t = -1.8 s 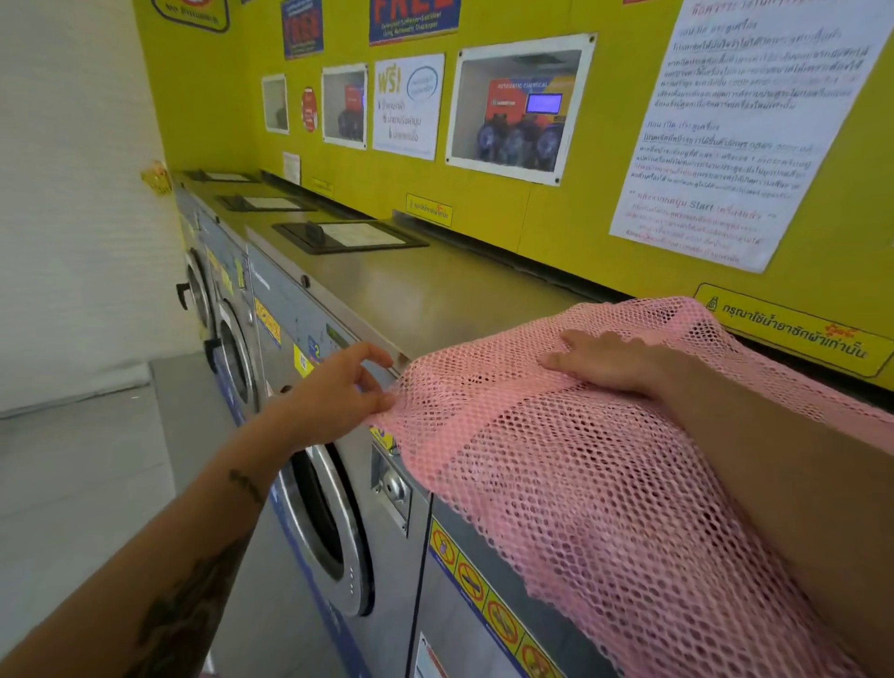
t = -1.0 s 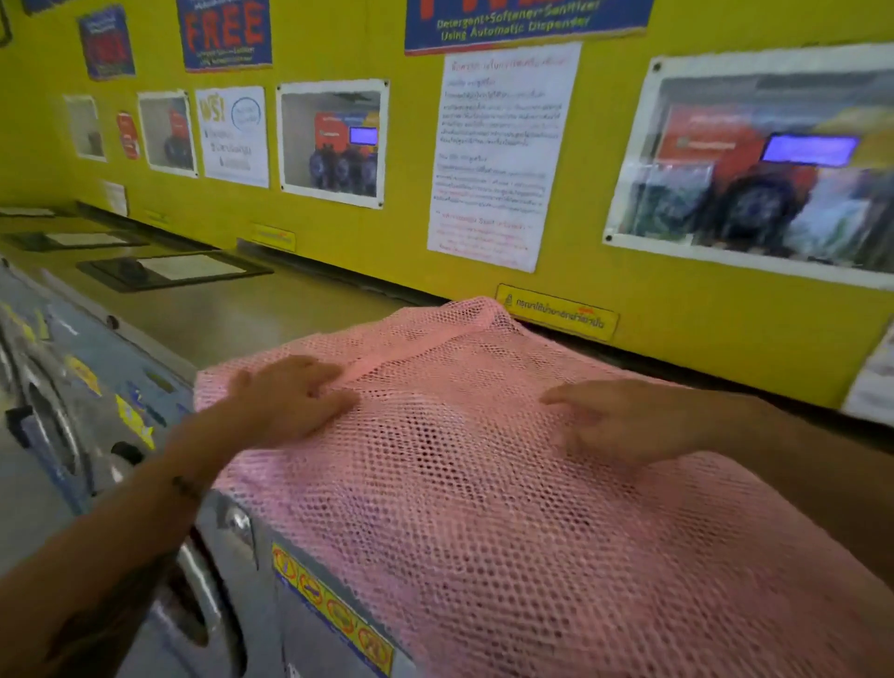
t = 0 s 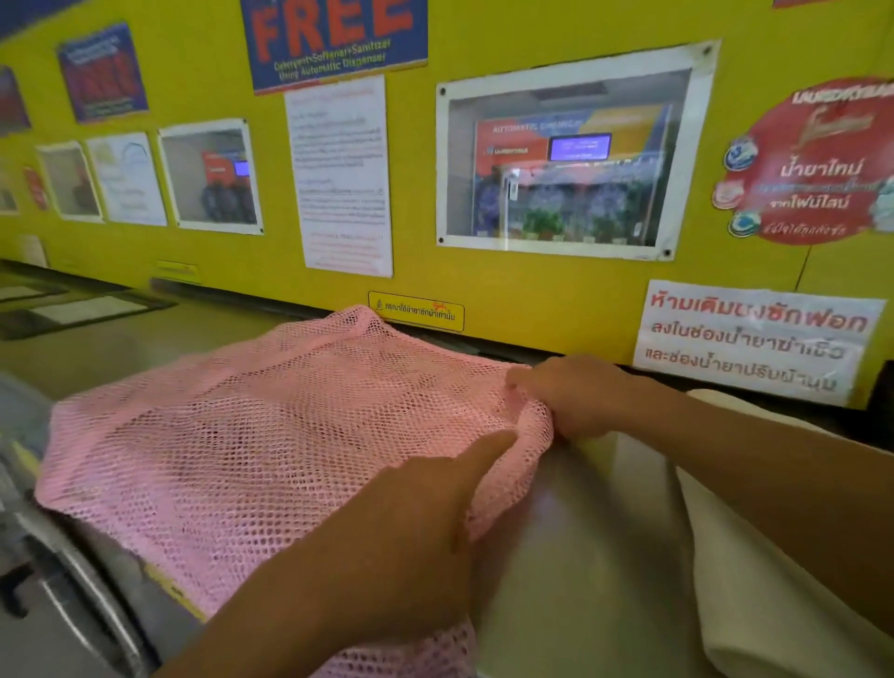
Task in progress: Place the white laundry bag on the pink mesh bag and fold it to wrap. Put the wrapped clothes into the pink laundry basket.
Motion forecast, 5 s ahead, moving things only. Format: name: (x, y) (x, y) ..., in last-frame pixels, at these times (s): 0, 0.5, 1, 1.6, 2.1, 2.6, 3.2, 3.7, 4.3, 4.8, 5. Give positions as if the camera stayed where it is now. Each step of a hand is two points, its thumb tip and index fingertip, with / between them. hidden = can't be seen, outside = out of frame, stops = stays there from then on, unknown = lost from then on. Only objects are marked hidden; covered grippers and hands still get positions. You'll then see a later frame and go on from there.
pink mesh laundry bag: (300, 454) (145, 384) (106, 371) (123, 366) (120, 365) (211, 343) stops
white laundry bag with shirt print: (782, 580) hidden hidden hidden hidden (723, 545) (615, 504) (501, 493) (425, 438) (434, 391) (428, 395)
left hand: (464, 518)/(526, 409) (197, 390)/(245, 334) (131, 370)/(169, 326) (242, 373)/(262, 354) (264, 361)/(279, 336) (470, 347)/(490, 336) (521, 493)/(544, 415) (426, 525)/(493, 457) (403, 381)/(424, 391) (385, 337)/(401, 351) (384, 340)/(400, 353)
right hand: (533, 414)/(508, 383) (398, 294)/(371, 276) (308, 289)/(299, 280) (280, 366)/(321, 350) (345, 352)/(357, 329) (648, 442)/(659, 410) (657, 431)/(633, 403) (624, 435)/(608, 422) (650, 434)/(618, 422) (616, 421)/(579, 393) (606, 359)/(591, 363)

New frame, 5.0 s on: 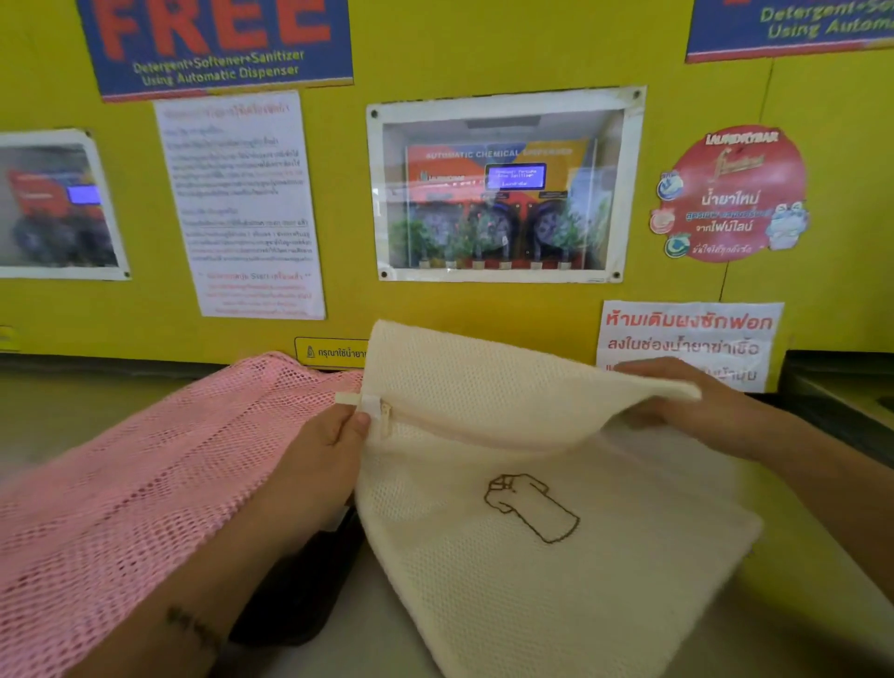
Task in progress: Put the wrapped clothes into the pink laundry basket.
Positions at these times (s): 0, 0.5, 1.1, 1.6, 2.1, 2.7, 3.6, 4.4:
pink mesh laundry bag: (147, 489) (147, 489) (147, 489) (147, 489) (147, 489) outside outside (214, 427)
white laundry bag with shirt print: (538, 496) (551, 553) (433, 525) (133, 538) (87, 550) outside outside hidden
left hand: (365, 406)/(385, 416) (386, 479)/(411, 452) (271, 425)/(329, 356) (60, 440)/(94, 395) (68, 499)/(99, 467) outside outside (177, 365)/(195, 340)
right hand: (605, 388)/(593, 395) (589, 461)/(571, 410) (529, 429)/(503, 390) (262, 472)/(282, 436) (101, 564)/(149, 502) outside outside (282, 355)/(272, 309)

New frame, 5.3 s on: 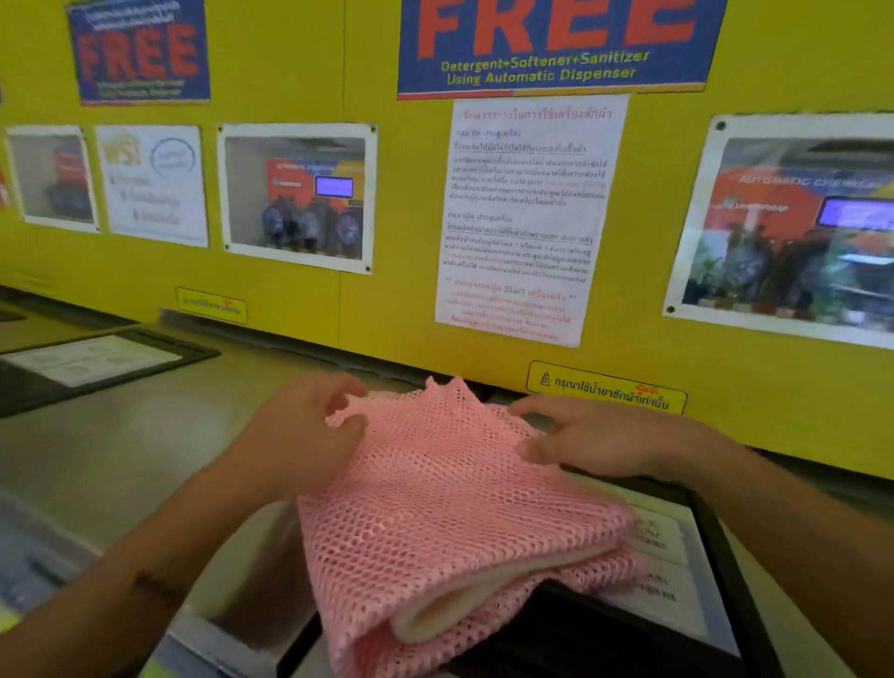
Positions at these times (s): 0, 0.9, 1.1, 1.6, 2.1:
pink mesh laundry bag: (447, 510) (445, 551) (435, 625) hidden hidden
white laundry bag with shirt print: (461, 598) (442, 625) outside hidden hidden
left hand: (366, 411)/(371, 384) (357, 543)/(375, 427) (289, 617)/(288, 461) unknown
right hand: (511, 446)/(497, 417) (472, 504)/(435, 435) (445, 525)/(395, 437) unknown

